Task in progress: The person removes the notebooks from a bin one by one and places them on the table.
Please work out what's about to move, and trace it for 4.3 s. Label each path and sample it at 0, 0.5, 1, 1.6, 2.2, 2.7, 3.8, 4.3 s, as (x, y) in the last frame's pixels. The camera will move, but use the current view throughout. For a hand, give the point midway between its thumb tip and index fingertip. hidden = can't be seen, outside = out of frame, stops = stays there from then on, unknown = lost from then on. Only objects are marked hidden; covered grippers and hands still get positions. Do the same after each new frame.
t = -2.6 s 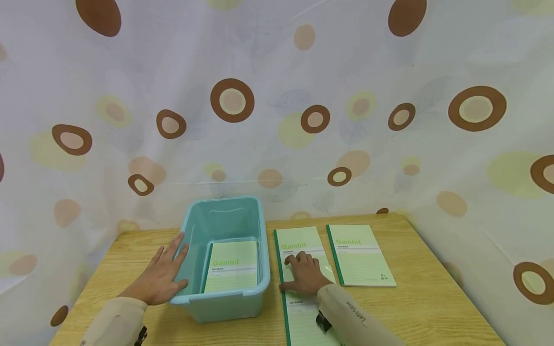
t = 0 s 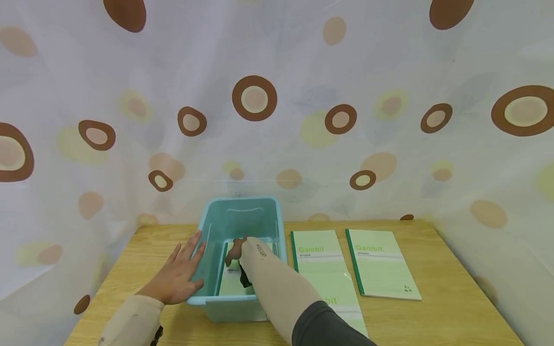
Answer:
light green Gambit notebook: (246, 270) (246, 269) (246, 269) (246, 267) (247, 258) (246, 244) (311, 239) (373, 266)
right hand: (238, 250) (236, 239) (230, 240) (230, 235) (228, 218) (227, 199) (295, 177) (352, 214)

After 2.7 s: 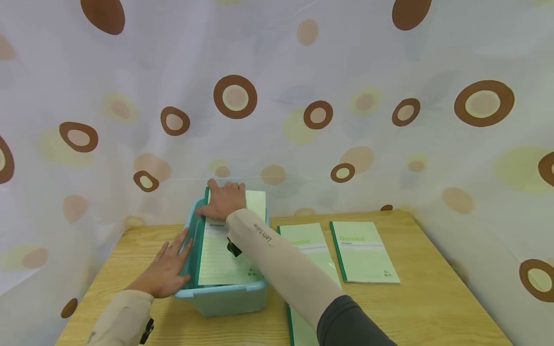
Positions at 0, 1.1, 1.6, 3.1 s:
light green Gambit notebook: (231, 236) (287, 224) (348, 248) (378, 304)
right hand: (213, 196) (275, 170) (330, 204) (346, 265)

